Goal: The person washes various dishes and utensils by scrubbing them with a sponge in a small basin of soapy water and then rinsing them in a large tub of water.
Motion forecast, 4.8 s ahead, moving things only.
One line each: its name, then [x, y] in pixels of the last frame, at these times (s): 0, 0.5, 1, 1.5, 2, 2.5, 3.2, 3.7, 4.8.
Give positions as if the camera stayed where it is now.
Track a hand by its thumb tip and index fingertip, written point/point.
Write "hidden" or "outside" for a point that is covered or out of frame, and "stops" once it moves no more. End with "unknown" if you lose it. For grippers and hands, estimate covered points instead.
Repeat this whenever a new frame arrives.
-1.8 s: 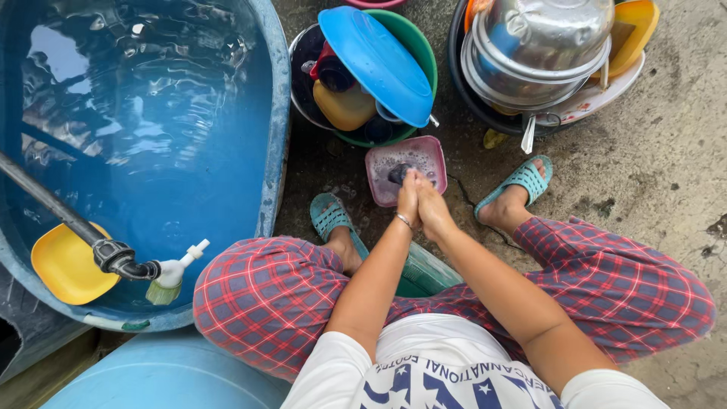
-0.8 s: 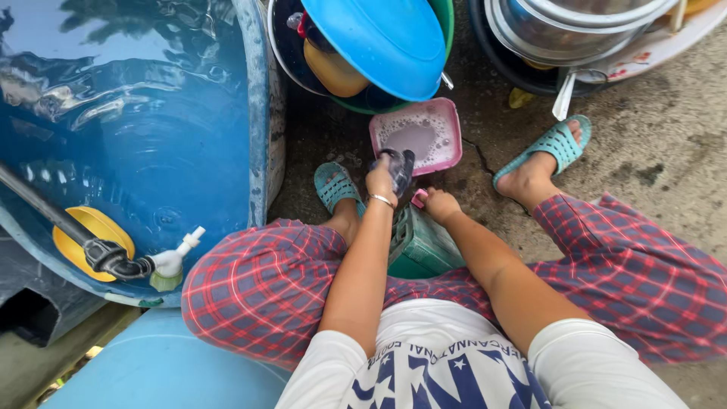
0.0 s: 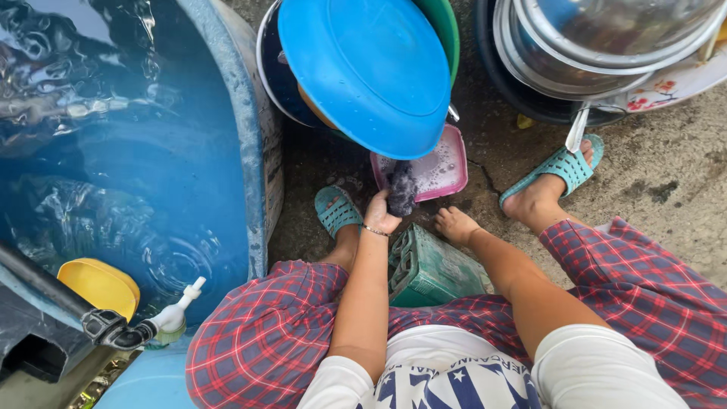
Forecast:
dark scrubbing cloth: [401, 190] [400, 183] [393, 178] [400, 165] [402, 178] [408, 195] [391, 197] [423, 202] [434, 176]
right hand: [443, 235]/[438, 229] [431, 202]/[432, 199] [405, 173]/[398, 165] [406, 179]/[402, 177] [418, 190]/[421, 177] [409, 179]/[414, 179] [404, 205]/[402, 187] [437, 170]/[424, 169] [447, 154]/[431, 157]

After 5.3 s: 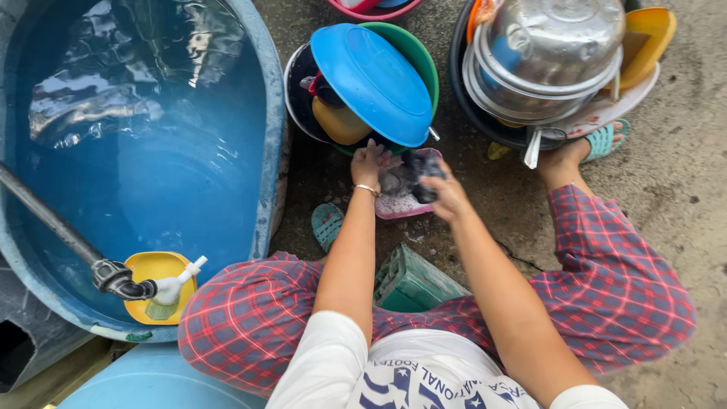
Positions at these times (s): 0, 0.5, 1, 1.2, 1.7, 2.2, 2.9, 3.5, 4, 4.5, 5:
dark scrubbing cloth: [424, 178] [416, 184] [450, 200] [458, 213] [414, 208] [412, 209] [422, 206] [416, 200] [464, 187] [422, 183] [436, 176]
clear drinking glass: [392, 181] [379, 191] [390, 193] [405, 197] [414, 204] [414, 216] [413, 207] [415, 205] [434, 215] [415, 199] [415, 188]
left hand: [375, 139]/[374, 150] [390, 177]/[387, 170] [379, 172]/[362, 168] [382, 171]/[394, 173] [405, 169]/[405, 170] [407, 173]/[409, 182] [422, 180]/[397, 174] [414, 173]/[417, 178] [425, 199]/[435, 186] [404, 184]/[421, 178] [412, 182]/[424, 187]
right hand: [423, 182]/[430, 159] [424, 184]/[425, 169] [462, 190]/[462, 185] [469, 208]/[464, 198] [413, 240]/[408, 218] [409, 234]/[406, 217] [419, 235]/[418, 222] [416, 226]/[419, 214] [464, 166]/[465, 167] [403, 192]/[407, 173] [426, 183]/[434, 167]

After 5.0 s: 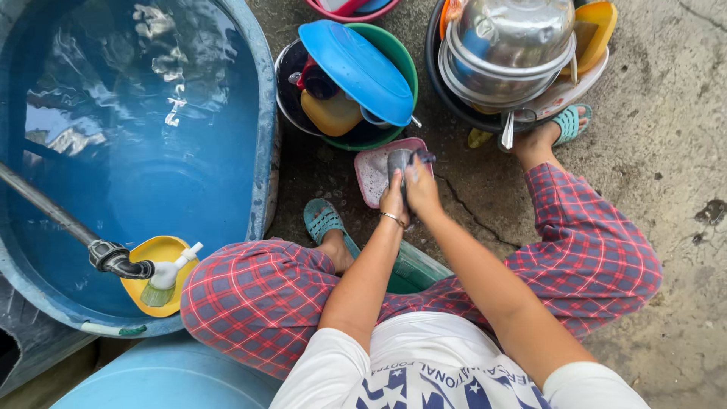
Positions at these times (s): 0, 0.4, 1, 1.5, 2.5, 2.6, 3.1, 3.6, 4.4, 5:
dark scrubbing cloth: [418, 161] [419, 169] [431, 152] [443, 148] [400, 179] [407, 182] [417, 199] [421, 194] [428, 192] [429, 196]
clear drinking glass: [399, 166] [420, 181] [416, 183] [413, 186] [221, 124] [159, 102] [44, 68] stops
smoky dark tumbler: [320, 82] [320, 82] [320, 82] [320, 82] [320, 82] [320, 82] [324, 82] [304, 90] [280, 83] [347, 136]
left hand: [396, 169]/[408, 176] [431, 188]/[431, 185] [428, 185]/[436, 182] [419, 161]/[439, 172] [272, 105]/[239, 121] [212, 106]/[181, 121] [344, 82]/[335, 87] [319, 99]/[314, 96] [290, 102]/[283, 98] [340, 142]/[337, 141]
right hand: [409, 168]/[415, 154] [423, 150]/[421, 152] [438, 133]/[430, 138] [449, 132]/[444, 132] [407, 166]/[403, 163] [409, 166]/[405, 163] [423, 183]/[418, 179] [429, 177]/[424, 172] [435, 172]/[428, 169] [436, 176]/[430, 175]

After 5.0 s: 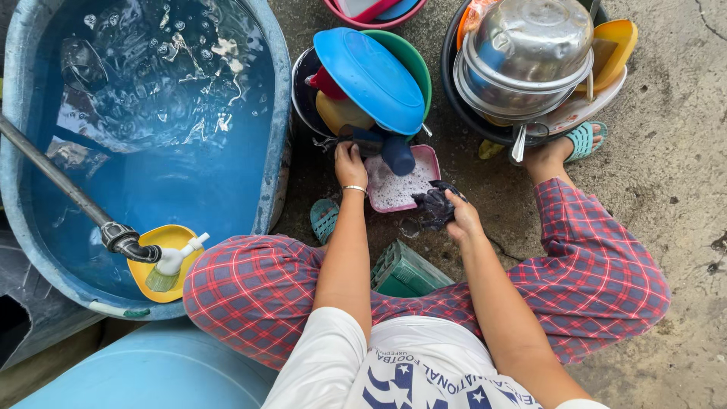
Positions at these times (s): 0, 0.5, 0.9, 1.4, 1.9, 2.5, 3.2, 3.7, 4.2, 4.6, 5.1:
dark scrubbing cloth: [436, 206] [441, 195] [417, 179] [457, 165] [454, 163] [422, 178] [422, 212] [416, 189] [425, 194] [454, 160] [421, 178]
smoky dark tumbler: [360, 140] [397, 177] [407, 178] [425, 187] [417, 181] [406, 175] [421, 184] [412, 187] [420, 193] [433, 194] [406, 184]
left hand: [353, 145]/[351, 144] [389, 151]/[398, 154] [408, 167]/[418, 170] [414, 183]/[419, 178] [396, 167]/[419, 171] [389, 157]/[404, 163] [415, 162]/[406, 156] [413, 166]/[413, 169] [419, 170]/[419, 173] [425, 174]/[438, 179] [411, 168]/[403, 168]
right hand: [446, 186]/[439, 184] [451, 181]/[446, 176] [409, 190]/[417, 167] [454, 158]/[461, 143] [450, 162]/[454, 145] [421, 187]/[431, 174] [413, 200]/[414, 177] [412, 200]/[414, 186] [421, 208]/[412, 191] [436, 161]/[447, 155] [422, 177]/[425, 161]

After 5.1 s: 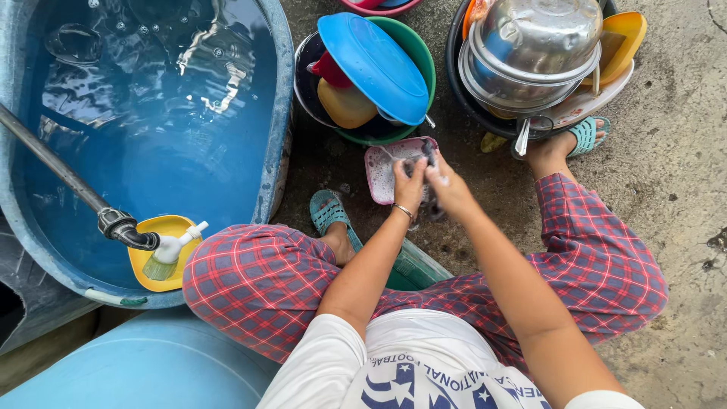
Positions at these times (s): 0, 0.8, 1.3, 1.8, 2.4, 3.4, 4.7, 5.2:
dark scrubbing cloth: [431, 170] [451, 182] [456, 188] [413, 182] [442, 192] [452, 166] [436, 169] [437, 182]
smoky dark tumbler: [418, 176] [66, 4] stops
small dark blue cup: [412, 177] [412, 177] [405, 177] [403, 170] [425, 179] [428, 166] [126, 59] [126, 59]
red plastic mug: [331, 69] [331, 69] [331, 69] [331, 69] [331, 69] [331, 69] [331, 69] [318, 59]
left hand: [419, 161]/[411, 161] [274, 100]/[240, 103] [410, 175]/[395, 167] [409, 160]/[415, 163] [424, 161]/[418, 158] [431, 155]/[422, 155] [281, 80]/[272, 77] [347, 76]/[348, 79]
right hand: [431, 170]/[434, 154] [461, 162]/[450, 161] [472, 174]/[463, 171] [414, 168]/[414, 164] [437, 174]/[435, 171] [442, 184]/[450, 162] [450, 149]/[429, 151] [449, 164]/[431, 165]

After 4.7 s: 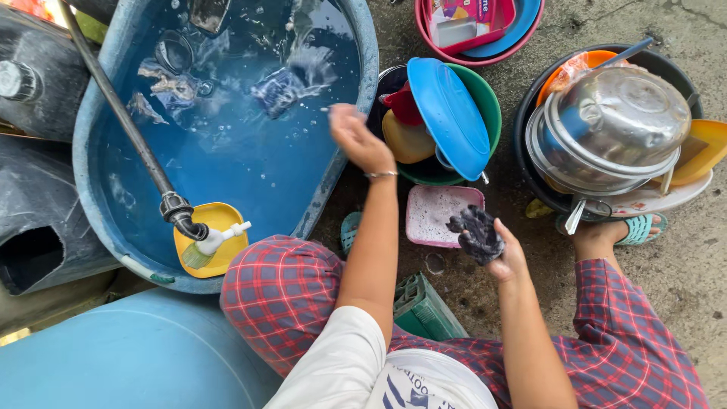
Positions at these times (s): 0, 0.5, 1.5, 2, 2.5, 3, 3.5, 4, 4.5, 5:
dark scrubbing cloth: [476, 233] [471, 244] [479, 210] [494, 255] [496, 253] [498, 250] [501, 248] [497, 217] [464, 251] [467, 257]
red plastic mug: [401, 103] [388, 102] [448, 218] [476, 232] [450, 247] [466, 238] [466, 241] [466, 225] [397, 163] [235, 81]
left hand: [354, 118]/[345, 112] [410, 123]/[410, 125] [459, 212]/[443, 204] [472, 232]/[471, 213] [447, 221]/[451, 229] [460, 219]/[460, 228] [460, 213]/[478, 221] [466, 220]/[465, 221] [419, 184]/[416, 182] [401, 133]/[401, 131]
right hand: [495, 218]/[473, 214] [488, 230]/[469, 225] [464, 230]/[475, 209] [498, 218]/[495, 219] [446, 272]/[445, 261] [455, 268]/[451, 252] [491, 224]/[495, 230] [488, 231]/[494, 221] [469, 230]/[464, 229] [464, 254]/[465, 240]

